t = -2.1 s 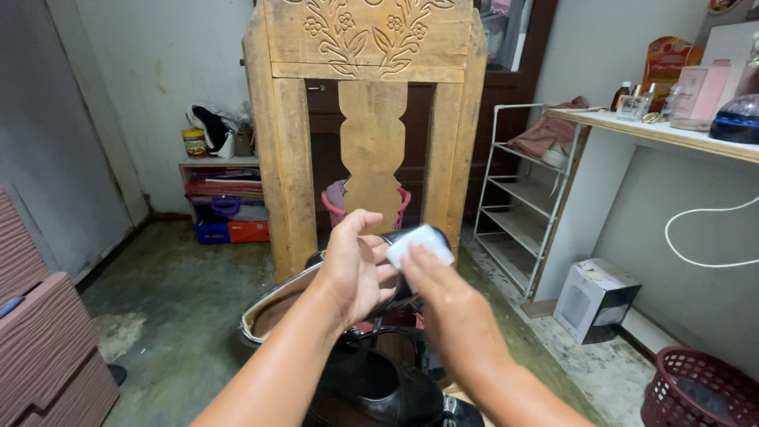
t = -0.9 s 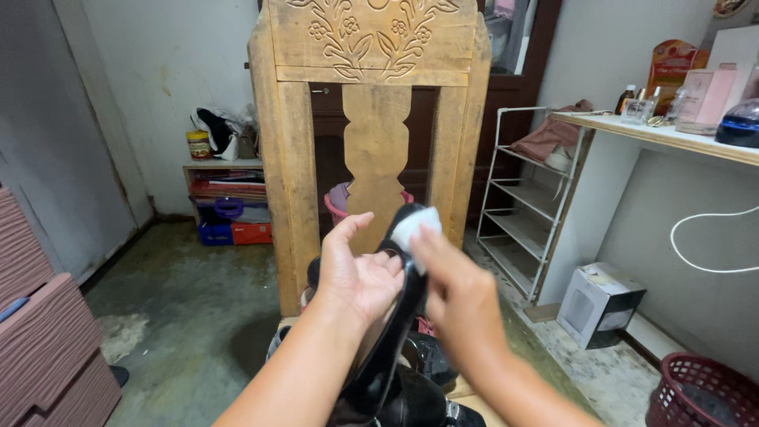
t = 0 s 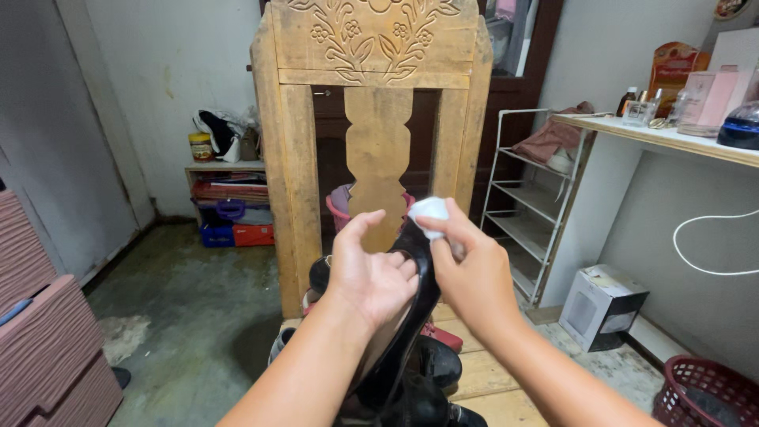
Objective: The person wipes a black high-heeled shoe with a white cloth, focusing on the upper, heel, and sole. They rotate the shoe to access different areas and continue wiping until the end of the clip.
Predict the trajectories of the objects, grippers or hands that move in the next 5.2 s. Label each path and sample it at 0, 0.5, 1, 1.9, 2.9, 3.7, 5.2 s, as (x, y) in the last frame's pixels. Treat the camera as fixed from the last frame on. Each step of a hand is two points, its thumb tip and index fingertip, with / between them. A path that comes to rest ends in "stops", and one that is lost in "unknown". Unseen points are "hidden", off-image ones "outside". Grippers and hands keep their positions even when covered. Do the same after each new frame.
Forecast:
glossy black pump with beige lining: (406, 314) (437, 272) (405, 286) (386, 313) (399, 309) stops
small white cloth: (429, 215) (503, 225) (421, 250) (417, 273) (424, 259) (410, 275) (423, 263)
left hand: (379, 211)/(423, 237) (414, 348)/(431, 301) (411, 299)/(416, 264) (408, 284)/(415, 273) (401, 286)/(416, 275) (397, 274)/(407, 265) (399, 283)/(417, 273)
right hand: (437, 243)/(424, 217) (483, 232)/(488, 215) (430, 284)/(420, 252) (432, 318)/(416, 267) (451, 321)/(417, 256) (433, 331)/(402, 266) (453, 324)/(416, 262)

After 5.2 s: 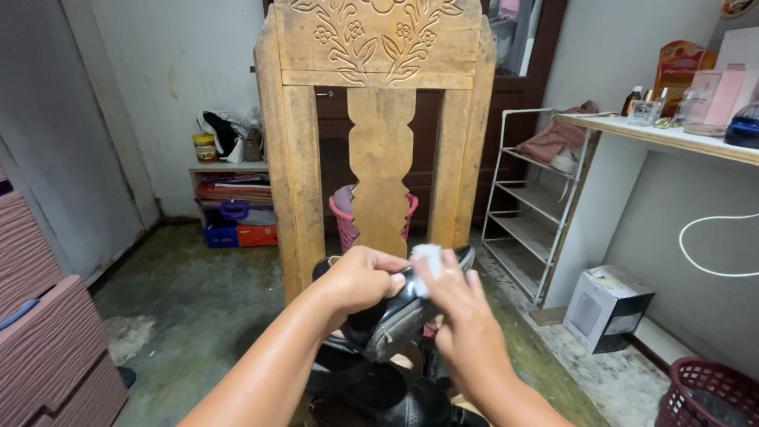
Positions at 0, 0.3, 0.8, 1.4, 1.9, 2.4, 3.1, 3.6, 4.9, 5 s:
glossy black pump with beige lining: (397, 308) (389, 316) (409, 307) (390, 288) (382, 284) (380, 299) (391, 289) (402, 291) (393, 306) (401, 303)
small white cloth: (426, 264) (411, 278) (442, 265) (410, 261) (398, 250) (390, 258) (420, 254) (427, 248) (391, 265) (403, 241)
left hand: (401, 284)/(419, 274) (396, 290)/(416, 277) (412, 280)/(412, 272) (375, 221)/(393, 255) (366, 220)/(391, 246) (367, 224)/(395, 251) (360, 224)/(399, 256) (383, 241)/(410, 260) (350, 219)/(420, 247) (353, 220)/(427, 255)
right hand: (455, 325)/(418, 263) (445, 333)/(408, 270) (458, 283)/(433, 254) (418, 309)/(409, 258) (410, 297)/(397, 251) (402, 305)/(390, 257) (420, 294)/(412, 245) (429, 256)/(428, 233) (410, 273)/(407, 251) (415, 254)/(416, 254)

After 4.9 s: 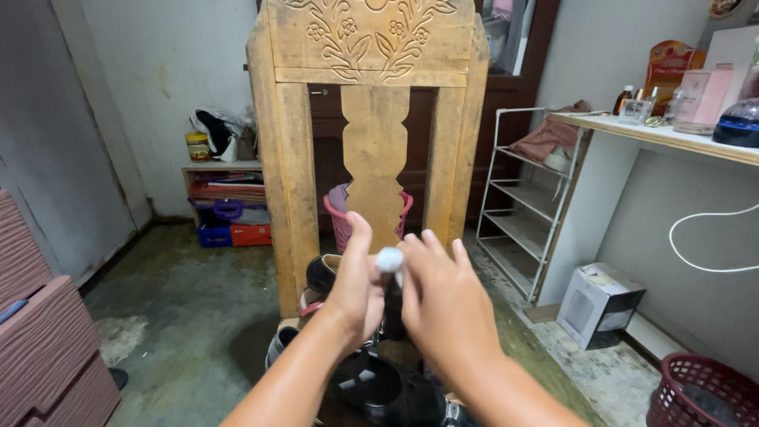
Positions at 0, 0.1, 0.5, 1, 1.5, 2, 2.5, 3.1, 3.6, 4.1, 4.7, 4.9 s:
glossy black pump with beige lining: (393, 302) (400, 300) (396, 293) (390, 295) (394, 299) (394, 295) (396, 283) (388, 284) (364, 288) (373, 291) (376, 294) (382, 296)
small white cloth: (390, 261) (403, 238) (407, 246) (401, 261) (397, 265) (404, 252) (386, 258) (391, 235) (366, 251) (377, 251) (404, 285) (410, 299)
left hand: (350, 215)/(420, 244) (353, 216)/(427, 252) (382, 226)/(417, 247) (366, 220)/(412, 245) (389, 244)/(409, 252) (391, 249)/(407, 254) (367, 203)/(413, 229) (360, 234)/(400, 231) (349, 247)/(385, 250) (348, 253)/(387, 262) (343, 246)/(373, 282) (362, 222)/(342, 224)
right hand: (410, 269)/(406, 247) (414, 250)/(416, 250) (422, 246)/(419, 232) (422, 267)/(420, 245) (417, 267)/(407, 246) (420, 260)/(415, 246) (416, 266)/(400, 247) (398, 248)/(401, 234) (372, 267)/(376, 261) (384, 265)/(384, 267) (403, 290)/(401, 291) (406, 302)/(406, 308)

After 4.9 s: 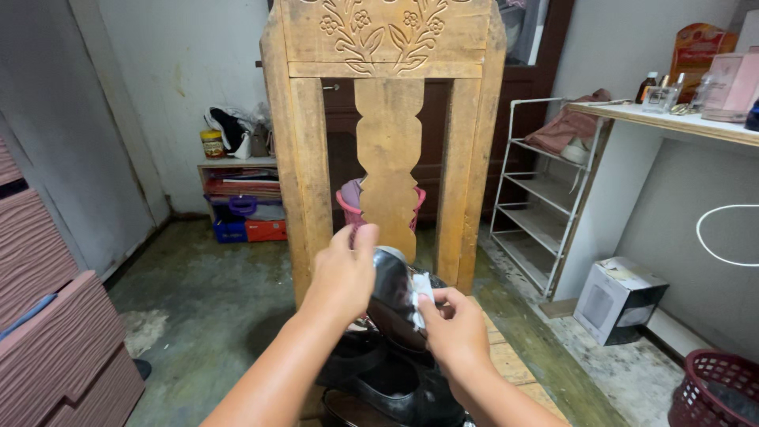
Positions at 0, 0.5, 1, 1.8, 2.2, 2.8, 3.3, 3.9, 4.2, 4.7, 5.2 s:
glossy black pump with beige lining: (394, 293) (385, 255) (418, 256) (438, 268) (437, 252) (446, 262) (431, 264) (439, 267) (429, 250) (413, 237) (437, 257)
small white cloth: (421, 295) (443, 269) (436, 244) (463, 225) (384, 305) (386, 307) (434, 280) (453, 250) (464, 234) hidden hidden
left hand: (373, 219)/(352, 220) (362, 216)/(356, 229) (365, 272)/(396, 271) (371, 261)/(401, 272) (361, 245)/(390, 262) (373, 236)/(383, 244) (370, 242)/(375, 250) (369, 251)/(375, 260) (349, 253)/(368, 262) (337, 254)/(364, 255) (369, 242)/(380, 245)
right hand: (418, 299)/(417, 305) (441, 271)/(438, 273) (437, 242)/(446, 242) (459, 228)/(461, 228) (385, 292)/(380, 290) (385, 295)/(378, 294) (441, 287)/(442, 280) (395, 300)/(392, 288) (460, 239)/(468, 232) (407, 257)/(409, 246) (461, 268)/(465, 265)

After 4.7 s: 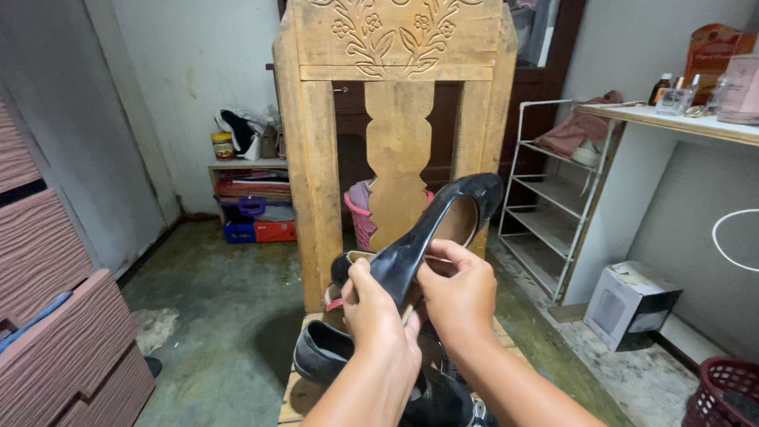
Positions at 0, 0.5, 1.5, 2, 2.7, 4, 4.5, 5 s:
glossy black pump with beige lining: (429, 237) (453, 257) (434, 241) (438, 252) (452, 263) (522, 370) (527, 388) (527, 389)
small white cloth: hidden hidden (463, 248) (461, 279) (464, 306) hidden hidden hidden
left hand: (354, 253)/(380, 254) (386, 242)/(396, 244) (354, 254)/(365, 249) (410, 307)/(372, 229) (403, 311)/(402, 244) (404, 368)/(361, 331) (412, 350)/(397, 323) (404, 335)/(391, 313)
right hand: (422, 257)/(425, 246) (476, 269)/(481, 266) (467, 240)/(469, 219) (466, 266)/(470, 242) (470, 297)/(454, 288) (545, 375)/(558, 370) (553, 410)/(561, 401) (563, 410)/(564, 399)

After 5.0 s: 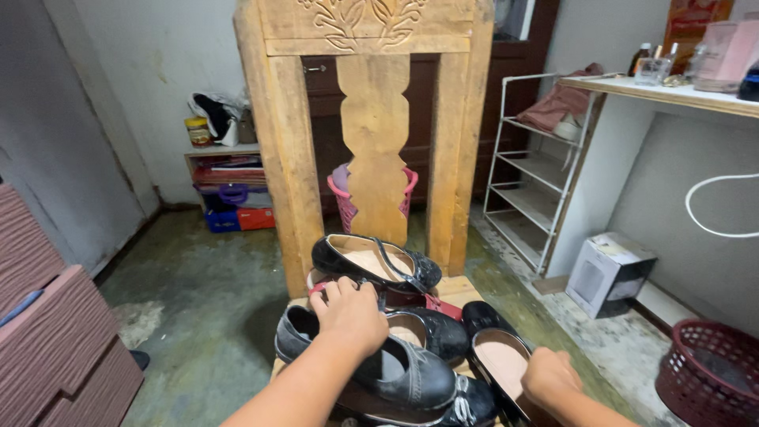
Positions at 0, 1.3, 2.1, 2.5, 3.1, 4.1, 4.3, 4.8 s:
small white cloth: hidden (523, 337) (488, 324) (493, 326) (500, 331) (453, 255) (378, 296) (362, 284)
black shoe with buckle strap and bow: (375, 263) (375, 263) (375, 263) (375, 279) (379, 271) (396, 287) (419, 283) (412, 285)
left hand: (379, 317)/(366, 296) (375, 301)/(354, 269) (354, 304)/(343, 256) (326, 299)/(331, 286) (360, 267)/(347, 263) (408, 323)/(371, 287) (403, 325)/(372, 290) (398, 335)/(369, 293)
right hand: (537, 377)/(538, 367) (512, 354)/(513, 338) (478, 370)/(467, 319) (486, 362)/(473, 321) (489, 374)/(477, 324) (451, 262)/(450, 244) (402, 308)/(379, 278) (401, 334)/(364, 298)

